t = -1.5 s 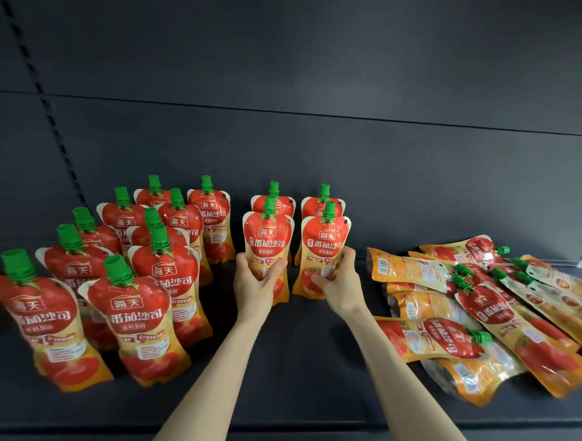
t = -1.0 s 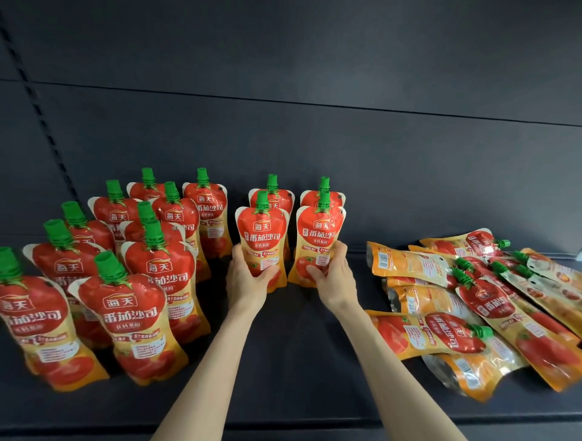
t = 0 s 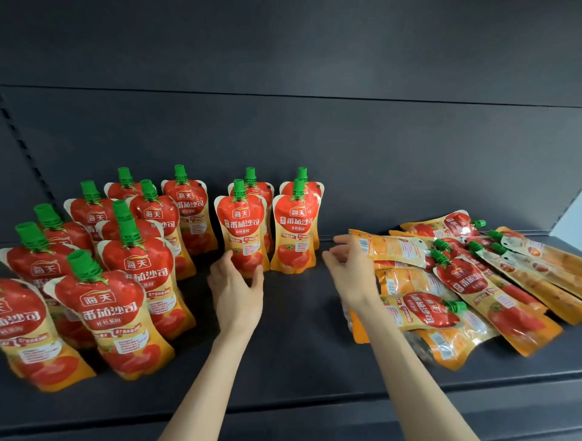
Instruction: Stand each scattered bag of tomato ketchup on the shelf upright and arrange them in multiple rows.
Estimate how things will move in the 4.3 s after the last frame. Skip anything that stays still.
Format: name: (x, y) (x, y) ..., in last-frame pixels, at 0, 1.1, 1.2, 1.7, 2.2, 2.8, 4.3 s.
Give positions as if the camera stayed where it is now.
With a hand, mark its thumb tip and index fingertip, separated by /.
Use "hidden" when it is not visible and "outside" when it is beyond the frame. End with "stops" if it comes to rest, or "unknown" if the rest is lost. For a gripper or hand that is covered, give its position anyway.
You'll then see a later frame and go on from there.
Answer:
red ketchup pouch with green cap: (411, 312) (397, 352) (400, 349) (460, 386) outside outside (247, 252)
red ketchup pouch with green cap: (455, 341) (461, 355) (456, 351) (495, 375) outside outside (302, 250)
left hand: (258, 266)/(229, 250) (438, 376)/(379, 379) (437, 373)/(384, 379) (504, 390)/(459, 397) outside/(495, 432) outside (253, 272)/(235, 255)
right hand: (324, 249)/(333, 237) (454, 353)/(444, 315) (449, 352)/(449, 314) (484, 390)/(484, 359) outside/(535, 427) (526, 427)/(470, 428) (295, 268)/(314, 245)

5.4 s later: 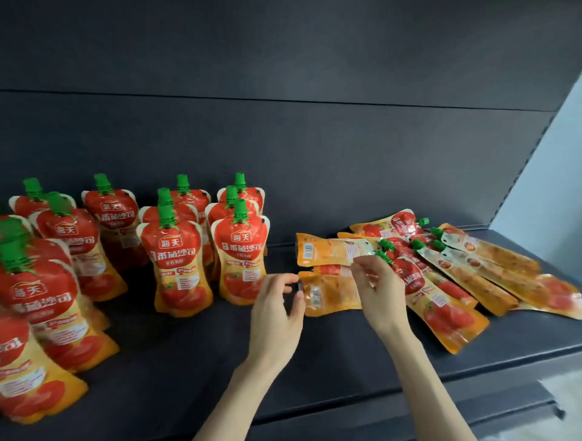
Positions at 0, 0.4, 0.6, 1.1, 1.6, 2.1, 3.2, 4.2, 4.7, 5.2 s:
red ketchup pouch with green cap: (335, 251) (340, 252) (340, 257) (342, 246) (369, 252) (248, 312) (171, 288) (153, 279) stops
red ketchup pouch with green cap: (429, 305) (422, 302) (422, 301) (432, 280) (431, 255) (317, 305) (238, 280) (233, 268) stops
red ketchup pouch with green cap: (333, 293) (333, 293) (333, 293) (333, 293) (333, 293) (333, 293) (333, 293) (333, 293) (333, 293) (360, 310)
red ketchup pouch with green cap: (441, 280) (441, 280) (441, 280) (441, 280) (441, 280) (441, 280) (441, 280) (441, 280) (441, 280) (413, 295)
left hand: (300, 290)/(299, 276) (357, 256)/(335, 231) (356, 257)/(335, 245) (350, 247)/(328, 234) (366, 233)/(368, 220) (257, 302)/(245, 277) (183, 313)/(158, 290) (182, 357)/(150, 325) (349, 306)/(343, 289) (393, 324)/(361, 311)
right hand: (354, 262)/(351, 258) (391, 270)/(399, 249) (390, 269)/(407, 254) (399, 247)/(421, 236) (405, 217)/(405, 219) (300, 254)/(306, 253) (227, 305)/(253, 278) (256, 321)/(271, 291) (402, 284)/(397, 272) (423, 286)/(418, 281)

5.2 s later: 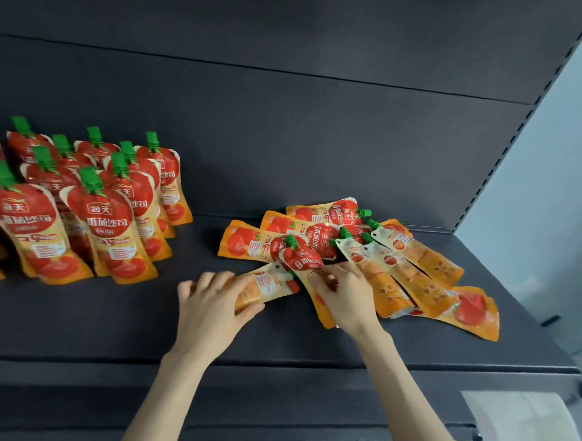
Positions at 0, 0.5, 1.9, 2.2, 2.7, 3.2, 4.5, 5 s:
red ketchup pouch with green cap: (255, 286) (246, 280) (31, 262) (44, 264) (42, 259) (33, 259) (53, 278) (53, 278)
red ketchup pouch with green cap: (314, 282) (316, 287) (103, 261) (124, 263) (121, 262) (117, 262) (101, 264) (101, 264)
red ketchup pouch with green cap: (257, 244) (257, 244) (257, 244) (257, 244) (257, 244) (257, 244) (268, 247) (253, 274)
left hand: (262, 302)/(248, 286) (245, 278)/(232, 281) (9, 271)/(19, 249) (30, 293)/(25, 260) (27, 287)/(27, 254) (26, 301)/(1, 264) (289, 226)/(270, 197) (289, 232)/(276, 221)
right hand: (315, 272)/(318, 268) (304, 284)/(318, 272) (79, 264)/(92, 249) (90, 294)/(124, 260) (95, 294)/(130, 263) (93, 301)/(132, 269) (313, 218)/(316, 210) (318, 213)/(327, 206)

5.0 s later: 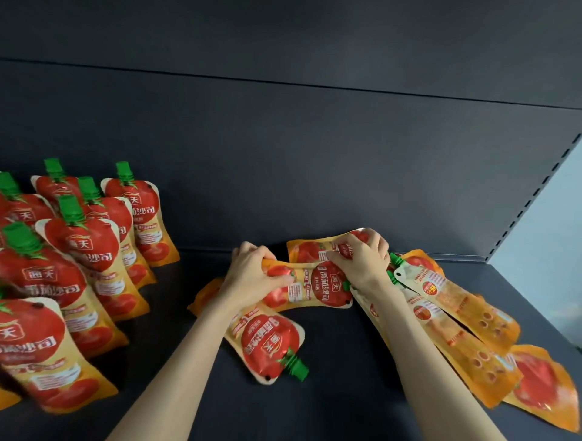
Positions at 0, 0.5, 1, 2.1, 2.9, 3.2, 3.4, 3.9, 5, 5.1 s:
red ketchup pouch with green cap: (305, 284) (298, 279) (255, 227) (244, 229) (236, 227) (236, 229) (238, 214) stops
red ketchup pouch with green cap: (332, 248) (325, 244) (328, 228) (301, 232) (296, 230) (297, 230) (305, 221) stops
red ketchup pouch with green cap: (250, 329) (241, 342) (237, 336) (237, 336) (237, 336) (237, 336) (237, 336) (249, 355) (276, 425) (270, 398)
red ketchup pouch with green cap: (371, 314) (371, 314) (371, 314) (371, 314) (371, 314) (371, 314) (371, 314) (466, 403) outside (399, 426)
left hand: (293, 275)/(277, 260) (291, 273)/(276, 258) (240, 228)/(221, 226) (245, 245)/(237, 226) (240, 245)/(225, 222) (240, 247)/(220, 226) (237, 253)/(211, 229) (309, 375)/(277, 335) (304, 374)/(256, 387) (287, 346)/(250, 357)
right hand: (327, 249)/(337, 238) (330, 243)/(360, 230) (331, 198)/(352, 178) (292, 249)/(306, 231) (287, 249)/(303, 232) (289, 250)/(305, 233) (300, 250)/(314, 233) (374, 369)/(377, 335) (384, 363)/(375, 351) (357, 345)/(339, 334)

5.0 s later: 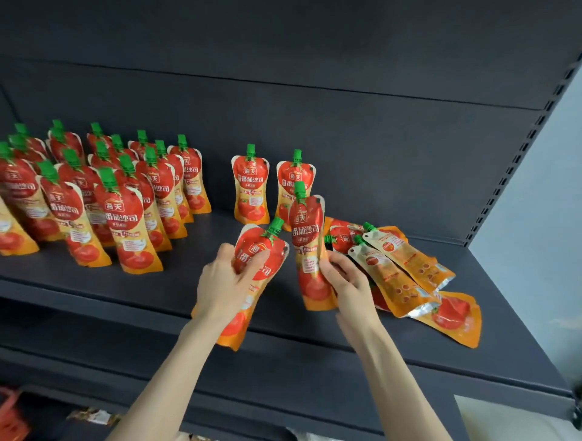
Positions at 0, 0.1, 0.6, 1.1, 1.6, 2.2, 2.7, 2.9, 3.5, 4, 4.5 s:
red ketchup pouch with green cap: (247, 282) (246, 267) (223, 203) (235, 201) (234, 198) (235, 199) (230, 184) stops
red ketchup pouch with green cap: (311, 253) (292, 241) (246, 196) (263, 200) (264, 200) (270, 202) stops
red ketchup pouch with green cap: (391, 279) (391, 279) (391, 279) (391, 279) (391, 279) (391, 279) (391, 279) (391, 279) (392, 280) (377, 260) (338, 269)
red ketchup pouch with green cap: (409, 259) (409, 259) (409, 259) (409, 259) (409, 259) (409, 259) (409, 259) (409, 259) (406, 256) (417, 245) (358, 255)
left hand: (265, 250)/(240, 261) (258, 234)/(239, 245) (224, 181)/(220, 181) (241, 213)/(229, 200) (233, 219)/(223, 201) (231, 221)/(223, 205) (276, 238)/(274, 222) (341, 257)/(339, 244) (411, 266)/(378, 275) (386, 252)/(367, 243) (322, 244)/(329, 234)
right hand: (320, 259)/(316, 253) (305, 247)/(296, 242) (258, 211)/(265, 198) (265, 220)/(281, 204) (263, 225)/(279, 207) (265, 225)/(283, 211) (332, 230)/(332, 226) (388, 241)/(388, 238) (406, 259)/(419, 252) (421, 246)/(429, 242) (367, 261)/(361, 248)

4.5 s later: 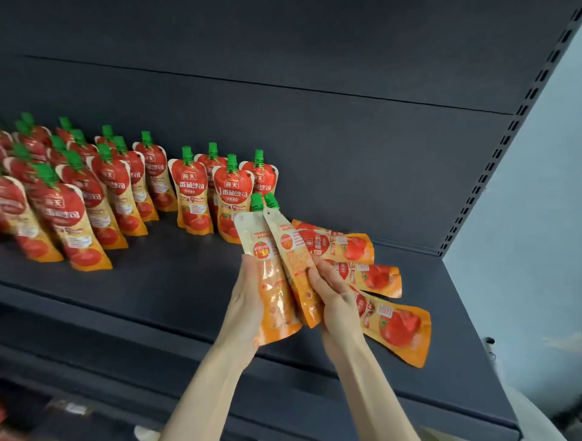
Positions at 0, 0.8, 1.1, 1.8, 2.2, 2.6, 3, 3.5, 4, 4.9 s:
red ketchup pouch with green cap: (266, 277) (158, 222) (160, 215) (181, 212) (183, 210) (185, 210) (181, 210) stops
red ketchup pouch with green cap: (296, 264) (196, 218) (205, 211) (228, 219) stops
red ketchup pouch with green cap: (307, 227) (307, 227) (307, 227) (307, 227) (307, 227) (307, 227) (307, 227) (307, 227) (313, 228) (323, 241)
red ketchup pouch with green cap: (335, 246) (335, 246) (335, 246) (335, 246) (335, 246) (335, 246) (335, 246) (335, 246) (339, 242) (375, 239)
left hand: (249, 251)/(267, 240) (174, 209)/(176, 204) (176, 209)/(172, 193) (191, 229)/(181, 209) (194, 230)/(180, 210) (194, 231)/(181, 210) (187, 238)/(168, 215) (255, 259)/(254, 246) (328, 248)/(311, 225) (332, 244)/(320, 228)
right hand: (307, 270)/(302, 256) (203, 216)/(196, 212) (206, 218)/(210, 211) (219, 237)/(236, 223) (223, 239)/(241, 226) (226, 241)/(239, 228) (226, 247)/(253, 231) (308, 244)/(311, 241) (339, 246)/(346, 232) (371, 240)/(387, 228)

